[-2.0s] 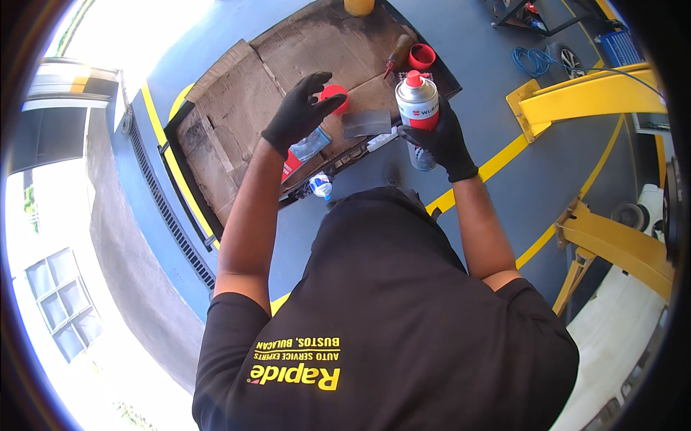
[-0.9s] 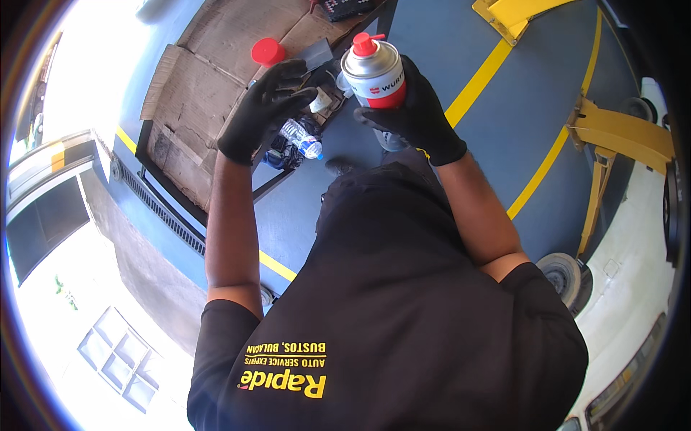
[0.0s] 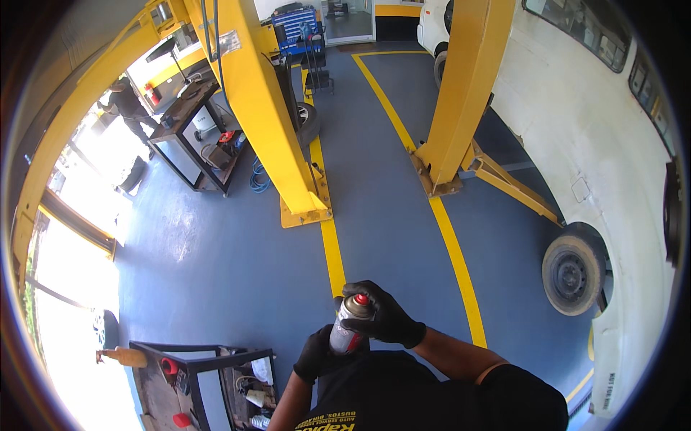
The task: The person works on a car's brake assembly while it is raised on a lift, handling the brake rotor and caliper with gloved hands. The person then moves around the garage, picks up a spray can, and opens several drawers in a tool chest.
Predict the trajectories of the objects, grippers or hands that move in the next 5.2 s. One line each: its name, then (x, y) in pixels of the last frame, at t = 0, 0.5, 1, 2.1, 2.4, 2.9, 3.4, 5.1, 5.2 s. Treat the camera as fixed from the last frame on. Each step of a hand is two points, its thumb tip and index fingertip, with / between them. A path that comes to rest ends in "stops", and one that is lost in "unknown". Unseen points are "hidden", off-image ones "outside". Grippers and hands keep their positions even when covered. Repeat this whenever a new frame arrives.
red and white spray can: (350, 321) (410, 118) (407, 34) (334, 17) (316, 21) hidden hidden hidden hidden
left hand: (355, 354)/(345, 329) (388, 113)/(382, 99) (319, 156)/(318, 165) (329, 25)/(324, 25) (315, 36)/(313, 38) (333, 41)/(333, 42) (358, 22)/(358, 23) (482, 35)/(482, 36) (484, 36)/(483, 37)
right hand: (346, 324)/(346, 286) (421, 109)/(441, 105) (409, 25)/(418, 20) (333, 19)/(333, 15) (319, 21)/(313, 22) (381, 42)/(384, 44) (391, 30)/(393, 33) (500, 44)/(501, 46) (504, 43)/(505, 45)

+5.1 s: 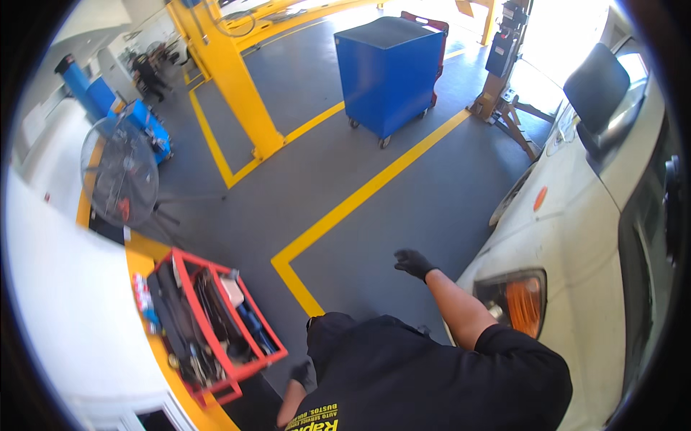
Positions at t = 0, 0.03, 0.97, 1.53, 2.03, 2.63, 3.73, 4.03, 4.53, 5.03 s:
blue drawer of ratchets and sockets: hidden hidden hidden (363, 25) (353, 24) (356, 24) (377, 32) stops
blue drawer of wrenches: hidden hidden hidden hidden hidden hidden (368, 25) (357, 24) (354, 26) (375, 37)
left hand: (300, 354)/(299, 352) (301, 348)/(301, 347) (296, 81)/(297, 85) (352, 41)/(355, 43) (336, 37)/(335, 40) (334, 32)/(335, 34) (366, 42)/(368, 47) (348, 37)/(349, 42) (345, 38)/(345, 43) (372, 53)/(372, 62)
right hand: (402, 277)/(402, 269) (394, 257)/(395, 248) (404, 106)/(413, 104) (399, 43)/(409, 40) (379, 37)/(387, 35) (391, 41)/(400, 40) (390, 38)/(397, 38) (391, 38)/(398, 38) (376, 30)/(384, 30) (373, 29)/(380, 28)

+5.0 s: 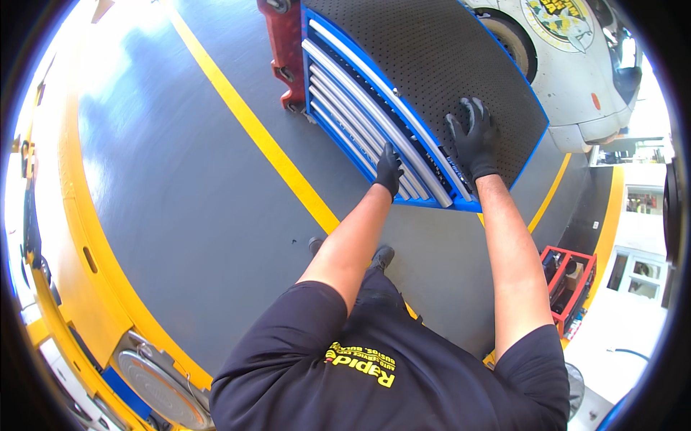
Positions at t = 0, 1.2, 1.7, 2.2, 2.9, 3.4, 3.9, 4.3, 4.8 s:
blue drawer of pliers: (367, 125) (346, 145) (381, 124) stops
blue drawer of screwdrivers and a hammer: (360, 131) hidden (374, 136) (324, 178) (390, 126) stops
blue drawer of deep sockets and bits: hidden hidden (365, 140) (362, 138) (359, 136) (345, 145) (332, 156) (344, 148) (340, 155)
left hand: (385, 143)/(390, 148) (346, 187)/(348, 185) (385, 150)/(393, 158) (305, 220)/(311, 231) (371, 152)/(378, 161) (353, 167)/(357, 180) (331, 192)/(333, 203) (323, 195)/(330, 209) (335, 199)/(331, 199)
right hand: (451, 118)/(467, 101) (454, 116)/(466, 102) (455, 117)/(468, 103) (456, 116)/(468, 102) (459, 120)/(470, 105) (458, 120)/(467, 104) (465, 118)/(471, 102) (484, 105)/(489, 92) (477, 112)/(482, 99)

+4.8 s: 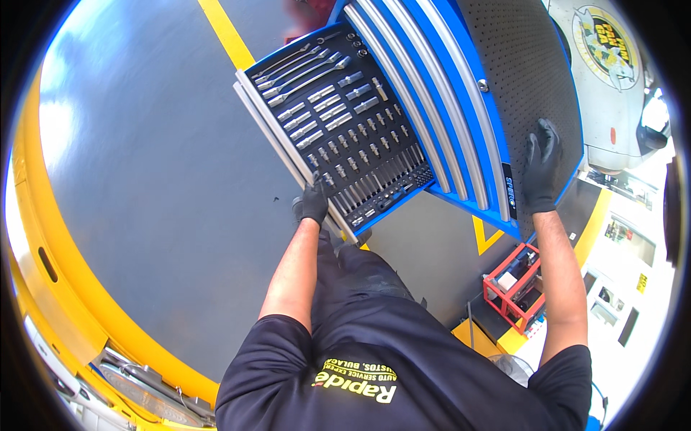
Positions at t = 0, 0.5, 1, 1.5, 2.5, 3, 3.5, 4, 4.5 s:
blue drawer of deep sockets and bits: (337, 131) (373, 106) (268, 201) stops
blue drawer of assorted parts: (283, 149) (310, 127) (310, 127) (310, 127) (299, 150) (290, 155) (266, 172) (264, 193) (264, 193)
deep blue drawer with a grey tool case: hidden hidden hidden hidden hidden hidden hidden (271, 161) (255, 180)
cardboard box with a cartoon sticker: hidden (321, 156) (328, 162) (325, 159) (333, 146) (333, 146) hidden hidden hidden
left hand: (322, 180)/(317, 177) (377, 148)/(372, 145) (325, 183)/(290, 153) (328, 184)/(318, 179) (316, 189)/(299, 171) (297, 194)/(284, 178) (289, 184)/(290, 178) (290, 172)/(293, 170) (251, 227)/(252, 220)
right hand: (532, 136)/(542, 122) (522, 138)/(532, 121) (519, 141)/(529, 124) (511, 142)/(523, 125) (499, 157)/(512, 140) (476, 181)/(493, 158) (400, 275)/(418, 248) (340, 355)/(390, 315) (357, 309)/(382, 278)

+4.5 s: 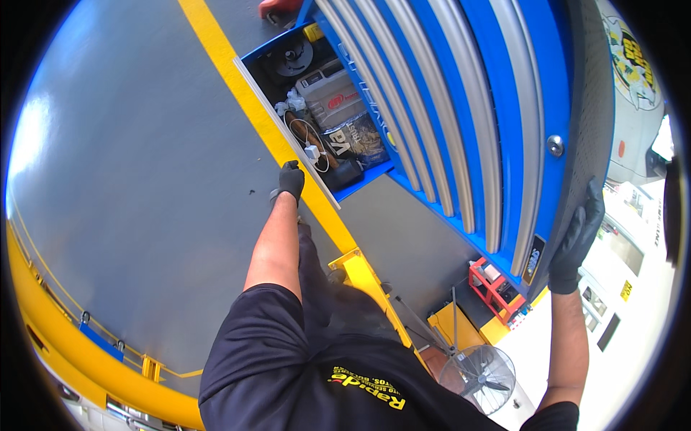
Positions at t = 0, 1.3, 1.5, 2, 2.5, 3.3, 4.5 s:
deep blue drawer with a grey tool case: (318, 113) (282, 123) (282, 123) (282, 123) (280, 131) (562, 245) hidden
shiny printed plastic bag: (354, 138) (341, 156) (342, 163) (343, 148) (329, 155) hidden hidden
left hand: (298, 170)/(297, 163) (320, 183)/(313, 158) (329, 204)/(320, 174) (341, 169)/(339, 145) (293, 227)/(276, 212) (370, 220)/(365, 191) (571, 279)/(569, 261)
right hand: (582, 205)/(593, 179) (607, 217)/(614, 185) (608, 219)/(616, 188) (616, 235)/(626, 199) (612, 228)/(624, 196) (623, 228)/(645, 212) (578, 281)/(577, 268)

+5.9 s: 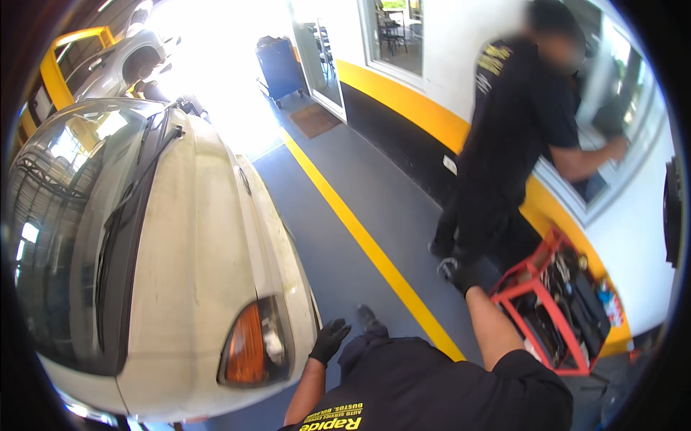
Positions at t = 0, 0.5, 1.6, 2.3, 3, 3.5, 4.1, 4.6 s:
blue drawer with socket extensions and a rag: hidden hidden hidden (262, 62) (262, 62) (262, 62) (254, 57) (248, 60)
left hand: (349, 330)/(343, 322) (303, 182)/(294, 168) (238, 127)/(237, 127) (217, 127)/(219, 129) (236, 82)/(236, 85) (256, 70)/(257, 73) (253, 56)/(255, 56) (241, 63)/(243, 64)
right hand: (443, 271)/(445, 268) (435, 264)/(436, 266) (319, 130)/(322, 132) (250, 91)/(253, 93) (248, 52)/(249, 49) (253, 55)/(253, 54) stops

